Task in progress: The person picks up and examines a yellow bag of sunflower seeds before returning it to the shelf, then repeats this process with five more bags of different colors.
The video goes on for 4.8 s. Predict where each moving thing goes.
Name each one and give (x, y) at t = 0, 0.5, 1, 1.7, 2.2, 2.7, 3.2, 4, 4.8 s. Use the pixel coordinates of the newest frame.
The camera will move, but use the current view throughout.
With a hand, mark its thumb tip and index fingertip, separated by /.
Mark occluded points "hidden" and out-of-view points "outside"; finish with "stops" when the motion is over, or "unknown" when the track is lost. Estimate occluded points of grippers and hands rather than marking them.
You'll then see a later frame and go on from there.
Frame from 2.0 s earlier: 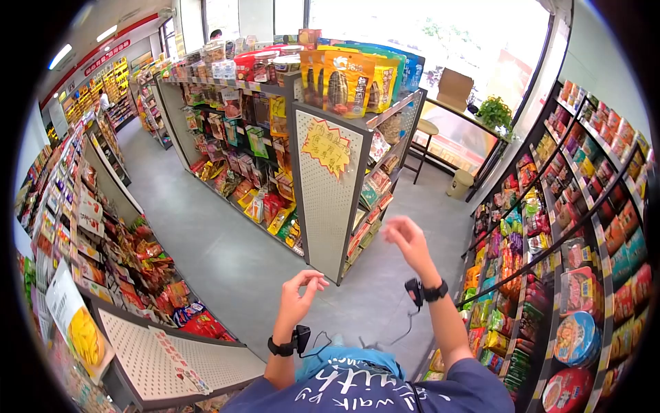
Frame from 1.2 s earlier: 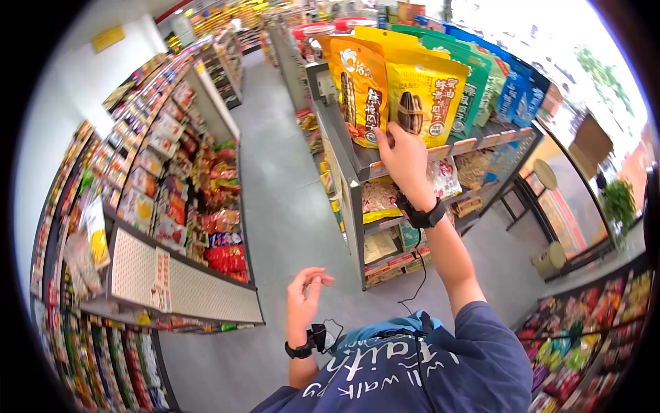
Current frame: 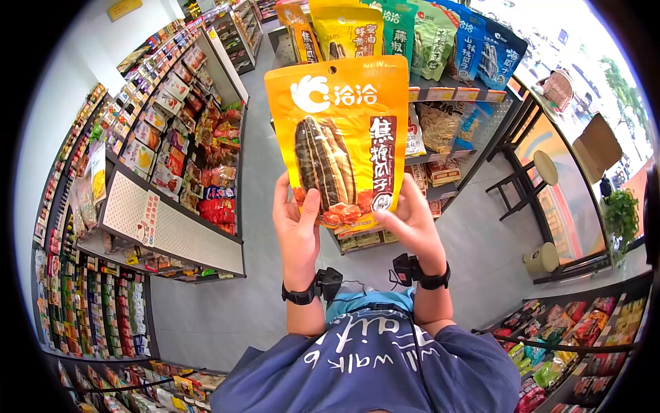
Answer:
orange-yellow bag of sunflower seeds: (340, 145) (340, 142) (341, 145) (345, 136) (340, 136) (338, 133) (337, 135) (311, 140) (319, 145)
left hand: (317, 189)/(301, 165) (338, 224)/(307, 179) (338, 225)/(308, 179) (348, 214)/(314, 173) (344, 216)/(308, 177) (347, 218)/(303, 174) (347, 228)/(299, 178) (335, 219)/(287, 184) unknown
right hand: (375, 209)/(378, 173) (364, 204)/(369, 168) (349, 228)/(371, 164) (352, 217)/(372, 165) (354, 215)/(367, 171) (353, 212)/(365, 170) (364, 229)/(366, 178) (379, 207)/(373, 204) (378, 216)/(374, 217)

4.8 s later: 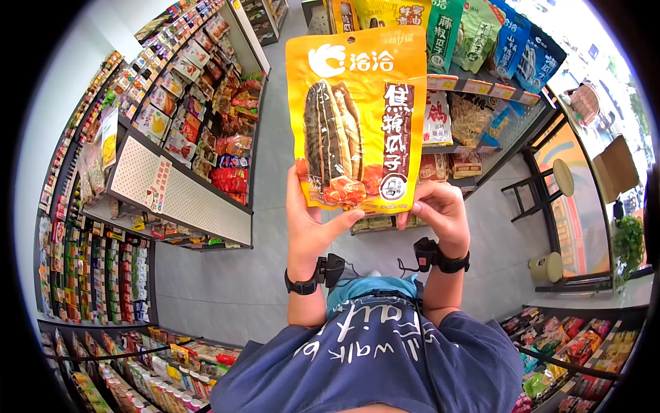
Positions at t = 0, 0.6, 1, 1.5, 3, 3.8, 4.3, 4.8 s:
orange-yellow bag of sunflower seeds: (357, 122) (361, 120) (368, 120) (360, 118) (351, 110) (341, 108) (341, 113) (330, 110)
right hand: (412, 205)/(407, 205) (414, 206)/(411, 205) (418, 205)/(414, 205) (413, 199)/(409, 201) (410, 195)/(404, 195) (406, 187)/(405, 189) (402, 188)/(404, 192) (399, 187)/(399, 187)

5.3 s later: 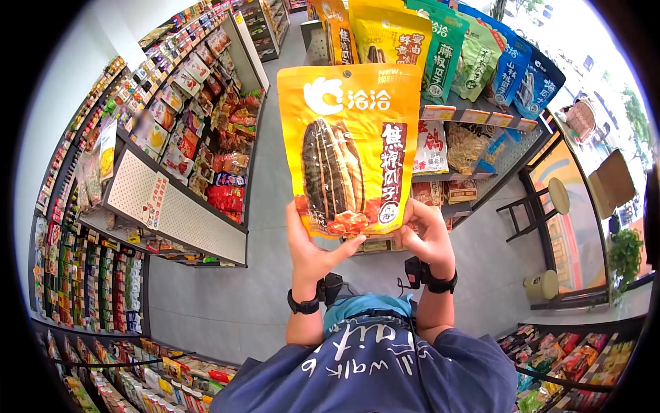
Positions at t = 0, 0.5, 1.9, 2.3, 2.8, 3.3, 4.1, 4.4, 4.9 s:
orange-yellow bag of sunflower seeds: (350, 153) (269, 127) (365, 90) (367, 98) (380, 110) (357, 102) (329, 90) (339, 101) (355, 110)
left hand: (362, 238)/(311, 195) (304, 212)/(240, 185) (328, 139)/(311, 107) (364, 183)/(313, 114) (363, 170)/(328, 121) (336, 163)/(312, 127) (320, 156)/(289, 123) (321, 171)/(297, 137) (317, 182)/(285, 147)
right hand: (400, 229)/(405, 229) (377, 194)/(376, 197) (397, 151)/(418, 122) (398, 161)/(419, 131) (409, 169)/(429, 142) (351, 180)/(407, 132) (331, 169)/(391, 103) (353, 169)/(402, 122) (395, 192)/(427, 152)

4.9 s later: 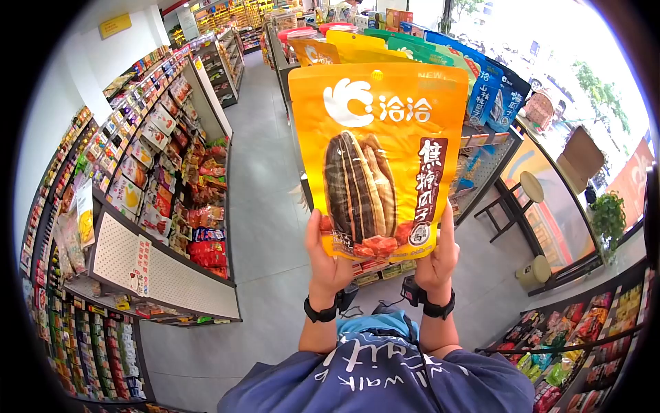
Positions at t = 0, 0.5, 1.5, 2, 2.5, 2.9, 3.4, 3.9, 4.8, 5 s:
orange-yellow bag of sunflower seeds: (376, 165) (348, 170) (382, 174) (389, 164) (407, 157) (469, 145) (499, 176) (476, 177) (481, 175) (484, 178)
left hand: (345, 239)/(312, 211) (327, 248)/(294, 215) (351, 241)/(326, 203) (348, 229)/(349, 194) (376, 218)/(365, 180) (449, 212)/(442, 173) (490, 235)/(461, 213) (471, 244)/(457, 228) (486, 238)/(478, 229) (493, 235)/(480, 220)
right hand: (421, 236)/(446, 197) (399, 238)/(412, 196) (415, 239)/(441, 199) (418, 227)/(443, 190) (442, 212)/(455, 190) (504, 203)/(513, 191) (525, 220)/(533, 199) (508, 220)/(504, 206) (496, 225)/(493, 210) (499, 227)/(496, 215)

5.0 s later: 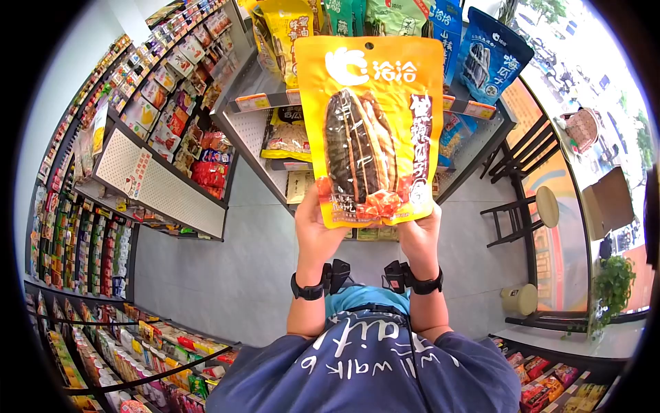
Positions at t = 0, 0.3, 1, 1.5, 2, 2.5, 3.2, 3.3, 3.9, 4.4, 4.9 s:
orange-yellow bag of sunflower seeds: (371, 132) (371, 137) (400, 155) (370, 151) (354, 148) (361, 158) (400, 156) (406, 154) (358, 145) (342, 147) (343, 151)
left hand: (357, 209)/(337, 182) (370, 222)/(363, 205) (374, 235)/(370, 212) (367, 249)/(354, 208) (369, 249)/(339, 200) (362, 247)/(345, 212) (358, 239)/(361, 211) (355, 236)/(358, 207) (322, 224)/(324, 199) (313, 224)/(320, 212) (307, 226)/(314, 204)
right hand: (394, 207)/(393, 190) (396, 212)/(398, 193) (390, 243)/(407, 212) (379, 234)/(383, 211) (375, 238)/(379, 210) (382, 246)/(384, 220) (437, 233)/(436, 198) (435, 235)/(441, 202) (403, 216)/(414, 178) (390, 219)/(397, 178) (389, 240)/(392, 187)

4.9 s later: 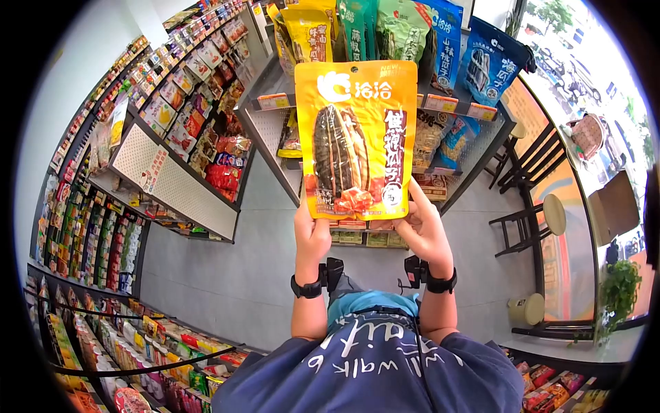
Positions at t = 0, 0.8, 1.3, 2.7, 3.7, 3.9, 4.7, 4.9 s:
orange-yellow bag of sunflower seeds: (356, 140) (321, 135) (315, 136) (358, 155) (351, 150) (350, 150) (364, 148) (372, 139)
left hand: (321, 208)/(328, 188) (312, 205)/(313, 190) (304, 209)/(304, 194) (312, 219)/(305, 194) (293, 231)/(297, 216) (294, 231)/(298, 216) (301, 217)/(314, 213) (308, 210)/(317, 199)
right hand: (396, 221)/(399, 173) (387, 194)/(381, 185) (384, 197)/(376, 190) (388, 197)/(390, 171) (384, 194)/(386, 169) (382, 193)/(382, 170) (395, 190)/(396, 169) (400, 183)/(400, 163)

